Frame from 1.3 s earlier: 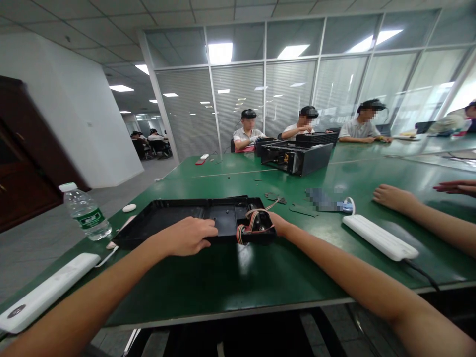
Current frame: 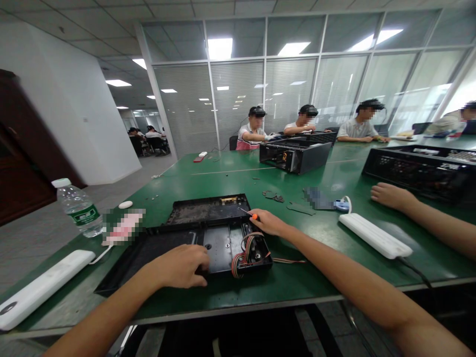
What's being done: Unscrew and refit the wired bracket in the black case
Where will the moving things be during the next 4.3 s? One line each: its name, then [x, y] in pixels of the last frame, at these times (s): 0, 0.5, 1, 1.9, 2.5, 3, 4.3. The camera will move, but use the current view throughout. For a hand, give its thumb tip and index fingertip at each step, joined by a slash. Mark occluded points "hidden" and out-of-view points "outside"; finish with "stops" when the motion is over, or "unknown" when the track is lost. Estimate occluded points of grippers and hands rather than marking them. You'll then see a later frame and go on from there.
orange-handled screwdriver: [251, 215] [253, 213] [253, 213] [266, 200] [269, 195] [261, 201] [259, 210]
left hand: [206, 279]/[207, 268] [223, 226]/[226, 217] [230, 243]/[229, 244] [247, 218]/[249, 220] [245, 219]/[250, 220] [245, 221]/[248, 221] [242, 223]/[246, 222]
right hand: [252, 221]/[246, 216] [255, 219]/[252, 215] [253, 218]/[252, 215] [264, 203]/[262, 203] [270, 202]/[267, 199] [271, 200]/[267, 197] [265, 200]/[268, 204]

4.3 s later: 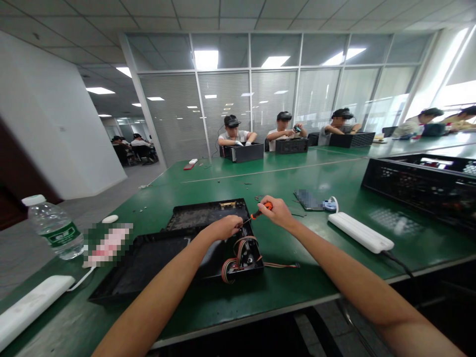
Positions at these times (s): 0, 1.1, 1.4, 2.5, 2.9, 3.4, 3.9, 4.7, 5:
orange-handled screwdriver: [254, 216] [241, 212] [245, 211] [256, 199] [261, 192] [264, 306] [247, 265] [262, 231] [257, 234]
black case panel with coloured wires: [182, 260] [182, 260] [182, 260] [182, 260] [182, 260] [183, 264] [184, 245] [193, 219] [192, 219]
black case panel with gold strip: [207, 216] [207, 216] [207, 216] [207, 216] [207, 216] [209, 215] [196, 204] [191, 259] [189, 264]
left hand: [237, 230]/[241, 229] [237, 231]/[241, 231] [237, 231]/[241, 230] [214, 239]/[214, 239] [210, 233]/[209, 231] [215, 227]/[211, 228] [201, 221]/[199, 219] [196, 294]/[191, 298] [193, 298]/[193, 294]
right hand: [259, 206]/[262, 209] [240, 202]/[240, 199] [242, 203]/[245, 201] [269, 199]/[267, 206] [263, 205]/[260, 205] [251, 298]/[259, 287] [240, 258]/[244, 253] [255, 231]/[246, 220] [250, 236]/[241, 226]

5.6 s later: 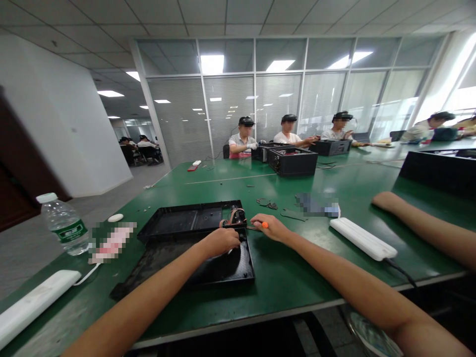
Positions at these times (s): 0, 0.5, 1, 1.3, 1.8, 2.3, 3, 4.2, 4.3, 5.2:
orange-handled screwdriver: [264, 225] [265, 224] [266, 224] [266, 223] [267, 222] [265, 223] [253, 214] [258, 224] [257, 224] [251, 222]
left hand: [238, 247]/[239, 249] [235, 242]/[241, 243] [244, 236]/[246, 237] [245, 239]/[246, 240] [244, 238]/[244, 242] [243, 236]/[244, 238] [241, 240]/[243, 240] [242, 240]/[245, 237] stops
right hand: [256, 225]/[250, 225] [257, 223]/[253, 225] [258, 223]/[255, 226] [258, 222]/[255, 226] [258, 222]/[256, 226] [258, 223]/[256, 227] [268, 218]/[264, 214] [261, 214]/[262, 217] [260, 214]/[261, 217] [253, 213]/[257, 212]

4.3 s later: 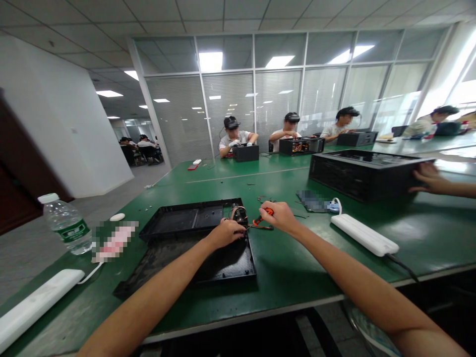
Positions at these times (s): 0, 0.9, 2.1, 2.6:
orange-handled screwdriver: [258, 221] [252, 219] [263, 209] [264, 209]
left hand: [243, 237]/[246, 234] [243, 236]/[246, 232] [240, 246]/[242, 245] [222, 226]/[224, 223]
right hand: [261, 211]/[262, 214] [254, 210]/[258, 209] [276, 199]/[274, 205] [256, 222]/[253, 221]

